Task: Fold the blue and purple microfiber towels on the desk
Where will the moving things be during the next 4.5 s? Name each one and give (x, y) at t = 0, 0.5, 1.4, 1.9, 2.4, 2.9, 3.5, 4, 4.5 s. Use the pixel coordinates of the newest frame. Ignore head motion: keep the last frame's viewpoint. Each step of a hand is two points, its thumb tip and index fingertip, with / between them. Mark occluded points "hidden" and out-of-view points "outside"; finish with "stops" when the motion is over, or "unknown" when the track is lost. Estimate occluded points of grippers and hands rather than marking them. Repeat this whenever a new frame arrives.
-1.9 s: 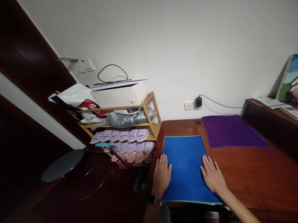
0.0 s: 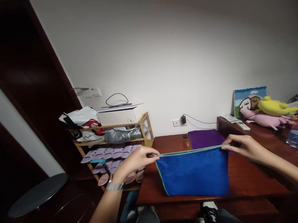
blue towel with green trim: (195, 172) (213, 185) (207, 121) (210, 141) (210, 143) (214, 157) (212, 163) (213, 177) (214, 179)
purple microfiber towel: (206, 138) (206, 138) (206, 138) (206, 138) (194, 142) (193, 147) (191, 145) (191, 155) (190, 156)
left hand: (159, 158)/(160, 158) (164, 159)/(163, 159) (191, 121)/(192, 120) (199, 154)/(200, 154) (204, 158)/(202, 154) (205, 164)/(205, 159) (199, 158)/(195, 152) (197, 180)/(196, 170) (199, 181)/(198, 170)

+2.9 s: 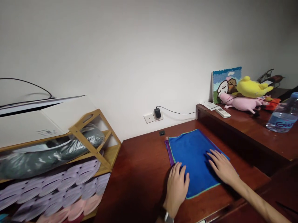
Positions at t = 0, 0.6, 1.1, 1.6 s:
blue towel with green trim: (197, 160) (195, 165) (197, 188) (199, 190)
purple microfiber towel: (169, 155) (168, 150) (167, 171) (166, 172)
left hand: (187, 174)/(187, 166) (180, 164)/(175, 155) (178, 199)/(177, 183) (181, 201)/(179, 183)
right hand: (209, 162)/(207, 155) (201, 159)/(200, 151) (215, 187)/(210, 173) (220, 191)/(214, 171)

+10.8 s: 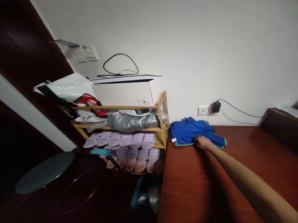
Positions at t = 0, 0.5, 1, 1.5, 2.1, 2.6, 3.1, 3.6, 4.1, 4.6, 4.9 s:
plain blue towel with white tag: (191, 132) (193, 133) (201, 144) outside hidden hidden hidden outside outside outside outside
right hand: (196, 141)/(194, 142) (183, 132)/(179, 129) (223, 132)/(222, 130) outside unknown

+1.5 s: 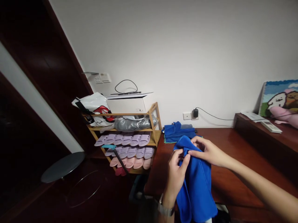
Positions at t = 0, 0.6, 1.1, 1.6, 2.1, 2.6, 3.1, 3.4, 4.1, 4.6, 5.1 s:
plain blue towel with white tag: (196, 183) (217, 204) (197, 195) (200, 185) (192, 143) (209, 152) (219, 180) (214, 144) (206, 164) (204, 171) (203, 173)
left hand: (188, 155)/(187, 152) (195, 155)/(195, 157) (199, 143)/(194, 150) (194, 116)/(190, 126) (160, 97)/(156, 106) (155, 118)/(148, 112) (154, 133)/(152, 135) (160, 121)/(157, 119) (158, 172)/(158, 172) (153, 187)/(155, 183) (165, 154)/(167, 151)
right hand: (189, 152)/(191, 149) (200, 151)/(197, 152) (197, 141)/(193, 136) (197, 157)/(201, 143) (225, 148)/(222, 146) (261, 148)/(261, 151) (294, 178)/(296, 179) (275, 130)/(280, 131) (264, 187)/(260, 186) (277, 204)/(273, 199) (232, 157)/(231, 152)

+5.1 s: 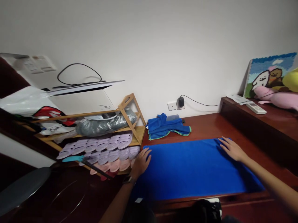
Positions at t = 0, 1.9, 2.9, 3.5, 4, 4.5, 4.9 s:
left hand: (149, 156)/(151, 151) (151, 153)/(148, 147) (154, 151)/(153, 144) (153, 152)/(152, 145) stops

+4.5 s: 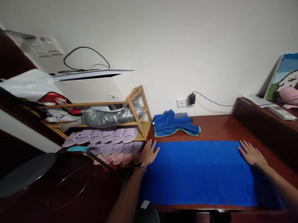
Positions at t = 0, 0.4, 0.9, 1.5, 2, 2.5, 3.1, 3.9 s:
plain blue towel with white tag: (204, 172) (203, 172) (204, 173) (203, 172) (200, 171) (197, 170) (204, 172) (201, 173)
left hand: (159, 148)/(156, 141) (160, 149)/(156, 141) (159, 149)/(155, 141) (159, 148)/(155, 141) (157, 147)/(155, 140) (155, 146)/(154, 139) (159, 178)/(161, 164) (159, 167)/(160, 158)
right hand: (239, 148)/(241, 142) (228, 141)/(229, 137) (175, 153)/(176, 144) (241, 148)/(242, 141) (239, 146)/(240, 140) (232, 144)/(234, 138) (181, 173)/(183, 159) (226, 163)/(226, 153)

